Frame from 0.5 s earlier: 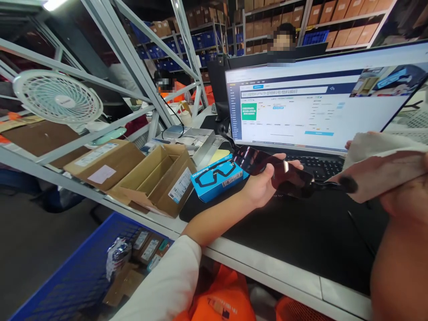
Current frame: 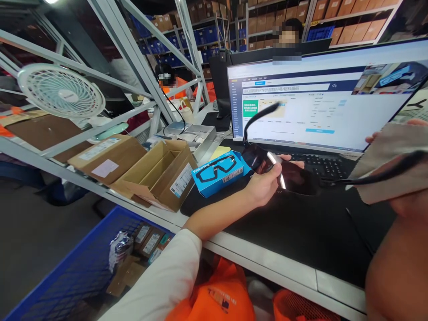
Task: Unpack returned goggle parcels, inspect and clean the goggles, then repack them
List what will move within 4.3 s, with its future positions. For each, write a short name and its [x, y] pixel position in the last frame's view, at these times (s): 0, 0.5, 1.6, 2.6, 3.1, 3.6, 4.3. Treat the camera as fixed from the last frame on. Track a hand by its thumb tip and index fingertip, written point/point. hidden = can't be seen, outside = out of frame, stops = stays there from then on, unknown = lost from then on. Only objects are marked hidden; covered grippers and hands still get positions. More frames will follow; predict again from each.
black sunglasses-style goggles: [281, 172] [278, 153] [292, 160] [293, 161] [266, 159] [273, 170] [300, 183]
pale cleaning cloth: hidden [374, 170] hidden [296, 183] [398, 165] [348, 171] [320, 164]
left hand: [282, 163]/[289, 159] [265, 155]/[267, 143] [275, 165]/[282, 157] [275, 166]/[285, 152] [262, 155]/[270, 143] [273, 162]/[285, 158] [310, 193]/[311, 188]

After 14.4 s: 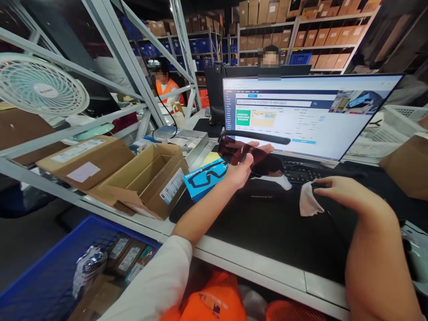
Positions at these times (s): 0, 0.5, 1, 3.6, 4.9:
black sunglasses-style goggles: [251, 157] [285, 175] [270, 154] [265, 163] [278, 176]
pale cleaning cloth: [310, 201] [323, 207] stops
white fabric pouch: [280, 181] [280, 181] [280, 181] [337, 208] [278, 144]
left hand: [251, 155]/[258, 146] [288, 180]/[284, 171] [272, 162]/[265, 160] [271, 158]/[268, 157] [276, 171]/[266, 170]
right hand: [315, 186]/[317, 187] [291, 185]/[291, 190] [325, 164]/[318, 151] [333, 189]/[341, 204] [282, 168]/[281, 178]

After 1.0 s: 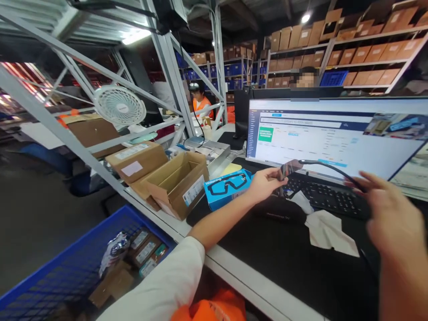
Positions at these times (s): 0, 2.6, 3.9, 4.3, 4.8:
black sunglasses-style goggles: [289, 171] [283, 180] [296, 195] [302, 210] [310, 208]
white fabric pouch: [302, 202] [368, 244] [297, 162] [299, 187] [315, 194]
left hand: [291, 180]/[284, 177] [289, 176]/[287, 175] [294, 189]/[283, 187] [296, 203]/[295, 195] [308, 212]/[303, 187]
right hand: [352, 190]/[344, 174] [365, 220]/[377, 241] [302, 188]/[299, 198] [319, 202]/[315, 210] [325, 195]/[329, 208]

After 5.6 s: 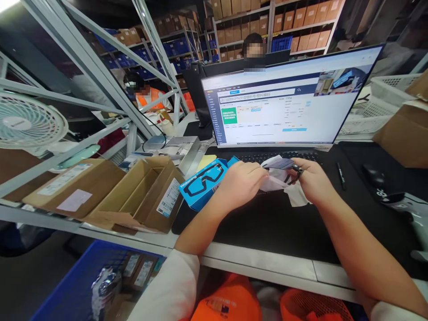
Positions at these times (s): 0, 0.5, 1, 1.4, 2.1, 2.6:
white fabric pouch: [276, 174] [282, 185] [289, 198] [331, 200] [310, 185] [319, 214]
grey lens cloth: hidden hidden hidden [276, 173] [278, 161] [280, 195]
small blue tool: hidden hidden hidden hidden [271, 141] [260, 169]
left hand: [265, 174]/[264, 177] [258, 172]/[261, 175] [267, 166]/[269, 160] [268, 174]/[263, 164] [280, 146]/[279, 147] [260, 152]/[254, 150]
right hand: [285, 163]/[292, 173] [316, 165]/[299, 156] [290, 174]/[281, 176] [298, 167]/[304, 180] [305, 158]/[293, 166] [309, 183]/[297, 196]

